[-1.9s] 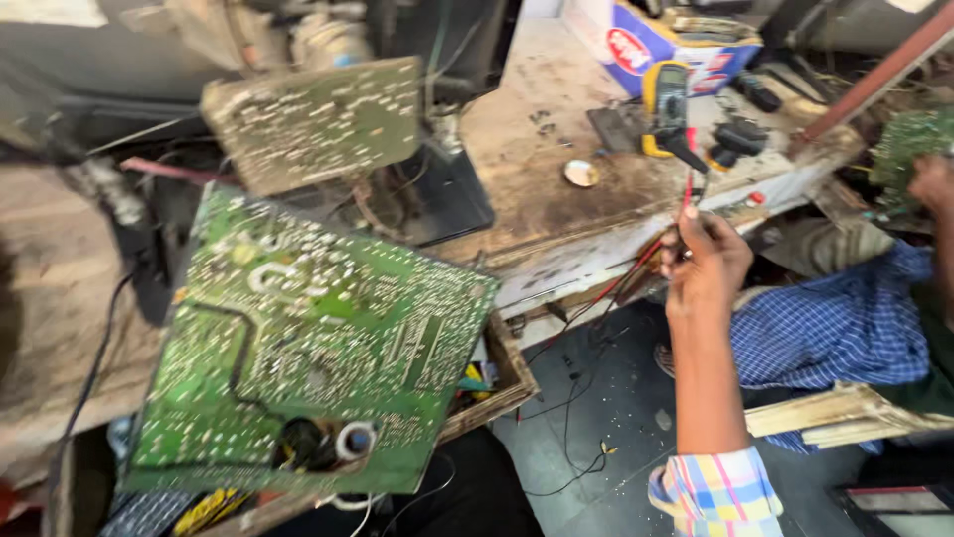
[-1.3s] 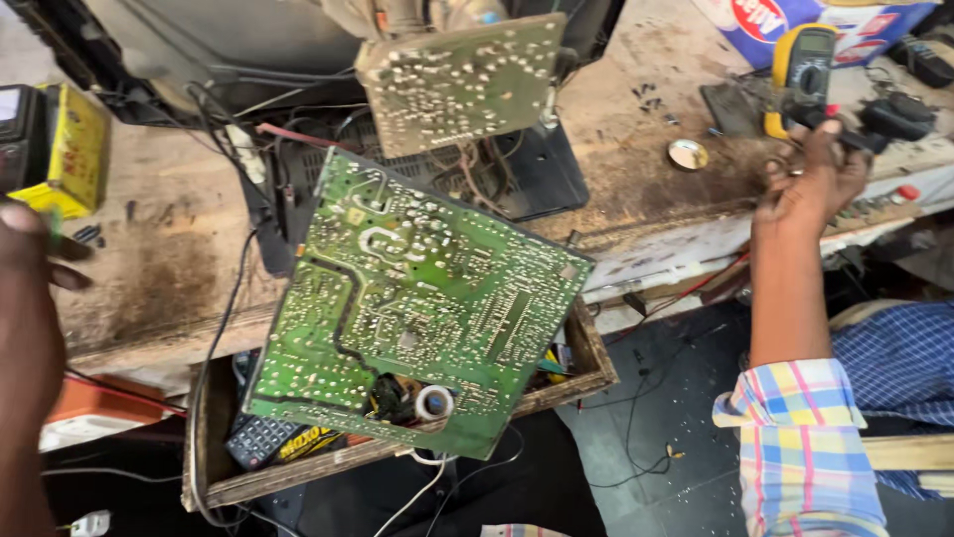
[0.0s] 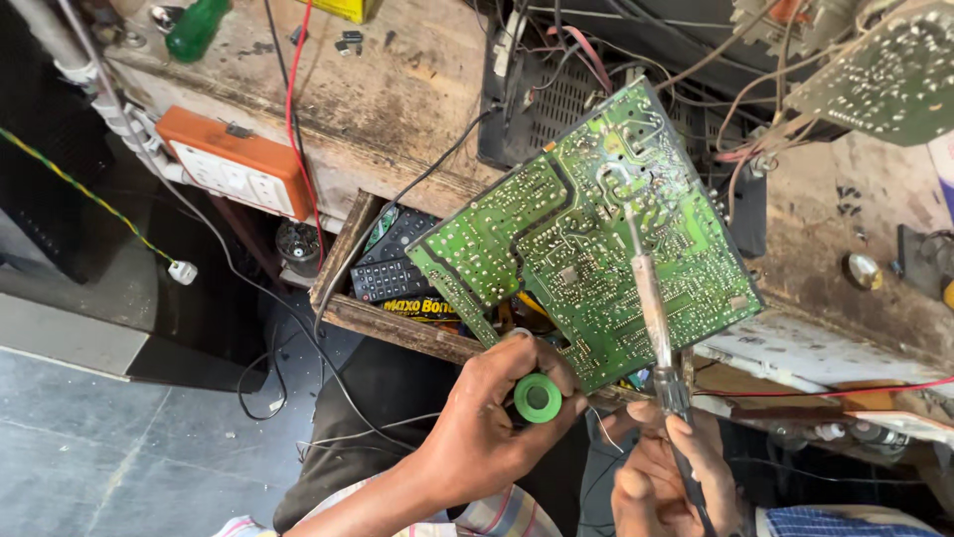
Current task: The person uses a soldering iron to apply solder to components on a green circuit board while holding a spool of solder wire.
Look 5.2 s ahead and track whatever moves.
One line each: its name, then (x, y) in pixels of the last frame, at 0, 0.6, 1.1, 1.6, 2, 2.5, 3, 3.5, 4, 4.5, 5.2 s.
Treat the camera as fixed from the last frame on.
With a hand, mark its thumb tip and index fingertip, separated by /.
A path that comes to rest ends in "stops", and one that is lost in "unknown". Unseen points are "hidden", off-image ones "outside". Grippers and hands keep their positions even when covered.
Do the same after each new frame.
green solder wire spool: (537, 398) (493, 368) (424, 254) (425, 244) (427, 245) (428, 245) (430, 244) (430, 247) (431, 251) (421, 303) (437, 265)
black-handled soldering iron: (666, 373) (640, 339) (675, 331) (651, 300) stops
left hand: (578, 408)/(560, 392) (512, 382)/(508, 360) (449, 246)/(429, 243) (451, 240)/(429, 230) (450, 245)/(433, 232) (452, 249)/(435, 234) (453, 246)/(433, 232) (452, 249)/(432, 231) (454, 247)/(432, 239) (447, 289)/(428, 279) (461, 255)/(440, 246)
right hand: (619, 451)/(680, 415) (616, 394)/(656, 375) (722, 390)/(724, 353) (707, 344)/(704, 317) (701, 336)/(697, 309) (705, 336)/(703, 309) (701, 339)/(701, 310) (704, 337)/(702, 309) (701, 338)/(702, 309) (704, 335)/(705, 309) (710, 329)/(706, 302)

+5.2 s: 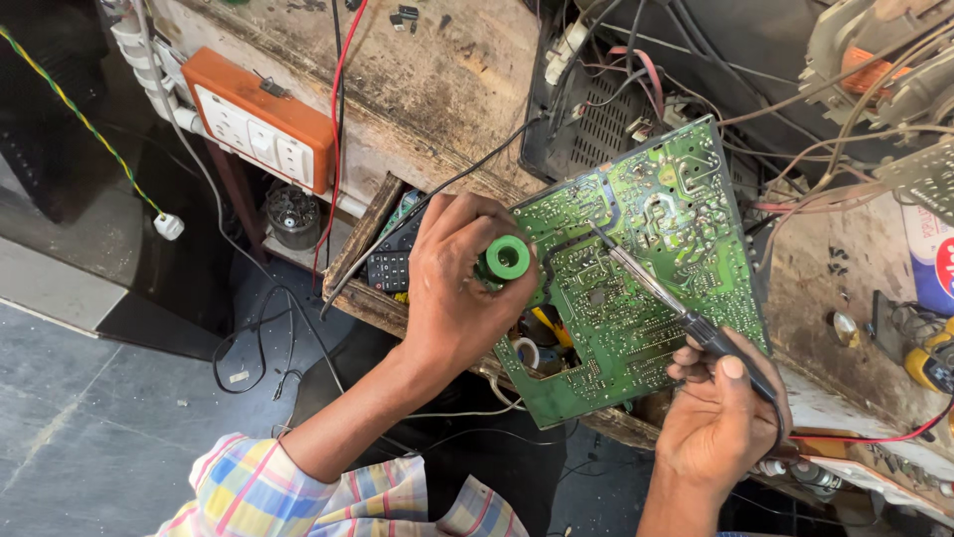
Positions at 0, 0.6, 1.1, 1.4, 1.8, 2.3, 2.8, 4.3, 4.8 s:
green solder wire spool: (507, 258) (513, 253) (497, 270) (486, 324) (498, 348) (556, 423) (591, 463) (537, 381) (543, 371)
black-handled soldering iron: (692, 322) (692, 319) (700, 322) (691, 321) (737, 347) (737, 437) (695, 417) (770, 427) (771, 429)
left hand: (530, 253)/(516, 240) (535, 252)/(521, 237) (522, 265)/(507, 254) (512, 317)/(499, 308) (529, 344)/(515, 340) (592, 432)/(579, 420) (626, 489)/(613, 464) (577, 381)/(558, 373) (584, 371)/(568, 363)
right hand: (733, 362)/(730, 336) (733, 361)/(732, 335) (740, 365)/(736, 340) (734, 364)/(730, 338) (777, 402)/(759, 375) (776, 518)/(793, 477) (672, 481)/(719, 468) (766, 499)/(785, 484) (772, 501)/(782, 489)

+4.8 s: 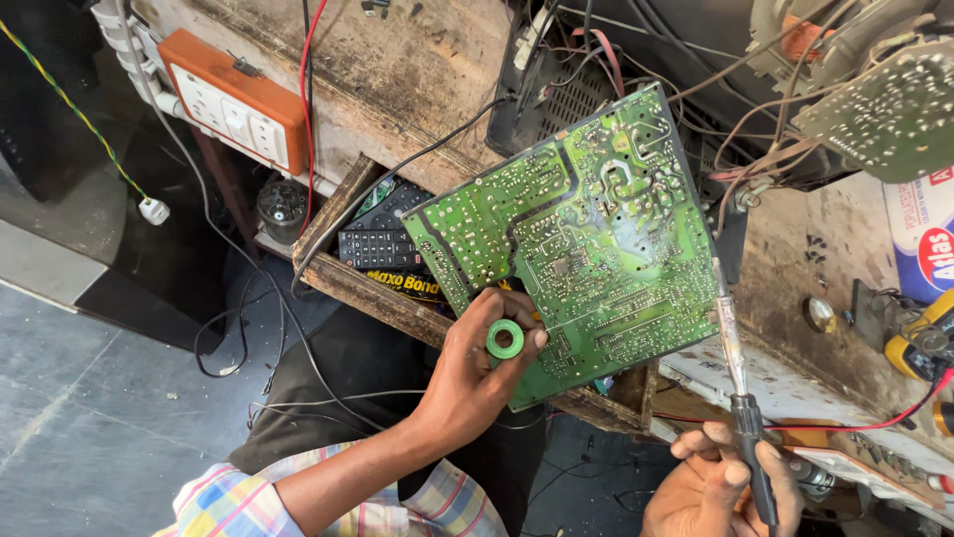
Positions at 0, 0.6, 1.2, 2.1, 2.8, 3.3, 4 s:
green solder wire spool: (504, 339) (494, 333) (478, 330) (457, 256) stops
black-handled soldering iron: (742, 400) (726, 384) (689, 351) (669, 313) (666, 310) (663, 311) (653, 316)
left hand: (544, 337)/(529, 330) (533, 331)/(519, 325) (518, 325)/(507, 324) (505, 249)/(491, 242) stops
right hand: (743, 471)/(754, 459) (759, 480)/(754, 441) (732, 417)/(712, 368) (722, 361)/(698, 332) (715, 357)/(693, 332) (712, 356)/(691, 333) (702, 358)/(676, 343)

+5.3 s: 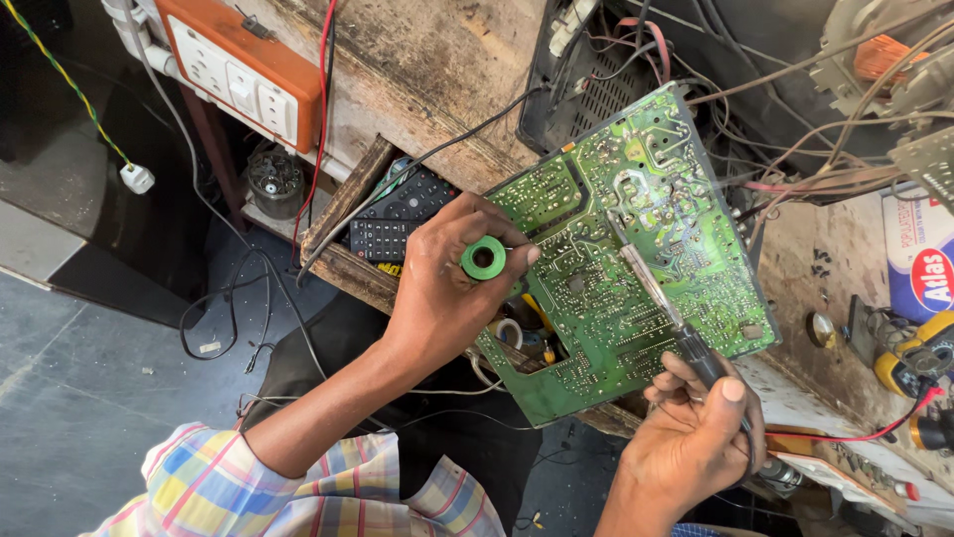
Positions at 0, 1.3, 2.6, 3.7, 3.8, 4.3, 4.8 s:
green solder wire spool: (483, 258) (518, 228) (515, 227) (515, 226) (516, 227) (511, 226) (491, 231)
black-handled soldering iron: (683, 331) (701, 311) (679, 313) stops
left hand: (534, 253)/(520, 245) (571, 225)/(558, 215) (565, 223)/(553, 208) (566, 225)/(552, 210) (567, 224)/(553, 209) (563, 223)/(549, 210) (543, 224)/(532, 213)
right hand: (737, 383)/(709, 357) (733, 373)/(735, 349) (693, 369)/(709, 349) stops

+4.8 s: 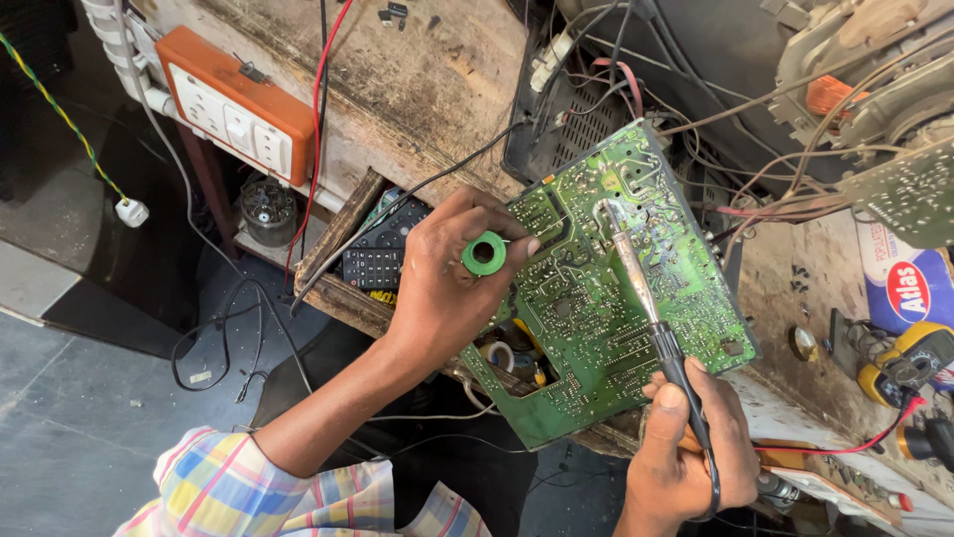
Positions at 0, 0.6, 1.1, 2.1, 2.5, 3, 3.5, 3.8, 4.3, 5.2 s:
green solder wire spool: (483, 254) (467, 254) (463, 259) (482, 350) (502, 406) (515, 387) (504, 353) stops
black-handled soldering iron: (659, 328) (674, 330) (663, 329) (760, 372) (773, 456) (747, 460) (691, 412) (684, 404) (683, 398) (692, 389)
left hand: (532, 247)/(521, 236) (518, 246)/(503, 236) (513, 251)/(501, 240) (536, 349)/(521, 346) (549, 409)/(536, 411) (565, 389)/(554, 388) (553, 344)/(544, 341) stops
right hand: (677, 382)/(689, 362) (693, 390)/(704, 370) (686, 386)/(697, 366) (774, 431)/(793, 416) (821, 526)/(783, 492) (795, 534)/(769, 491) (733, 464)/(721, 437) (724, 451)/(719, 424) (726, 445)/(716, 420) (734, 430)/(732, 411)

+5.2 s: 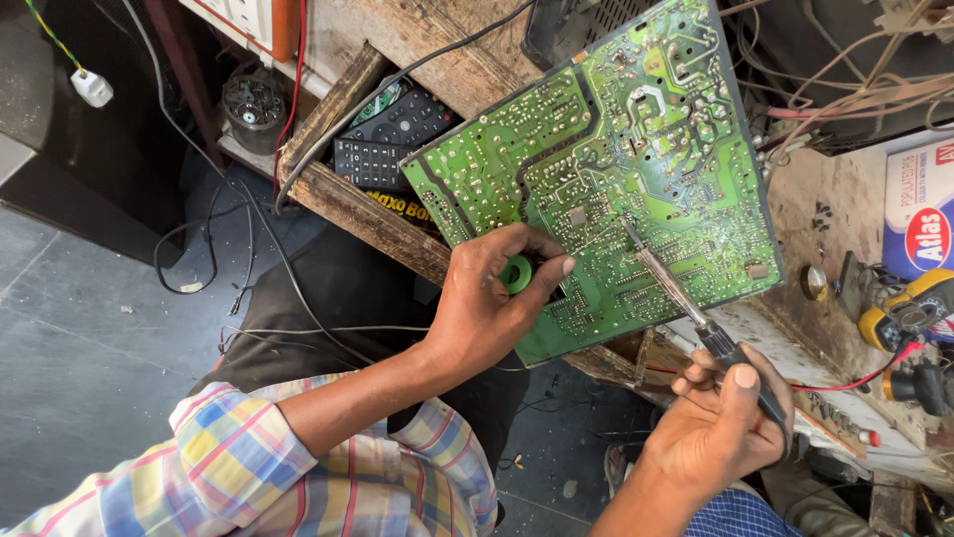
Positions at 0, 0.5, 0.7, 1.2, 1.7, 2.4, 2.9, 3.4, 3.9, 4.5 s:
black-handled soldering iron: (708, 328) (708, 328) (707, 327) (708, 329) (707, 325) (710, 324) (709, 326) (713, 327) (727, 334) (712, 329)
left hand: (570, 267)/(556, 262) (568, 266)/(555, 260) (569, 264)/(557, 258) (569, 261)/(557, 255) (574, 258)/(560, 253) stops
right hand: (750, 370)/(748, 352) (757, 366)/(733, 364) (758, 366)/(735, 365) (755, 370)/(744, 351) (757, 370)/(734, 354) (760, 370)/(739, 357) (761, 369)/(734, 355) (768, 373)/(732, 356) (781, 379)/(743, 359) (766, 374)/(737, 354)

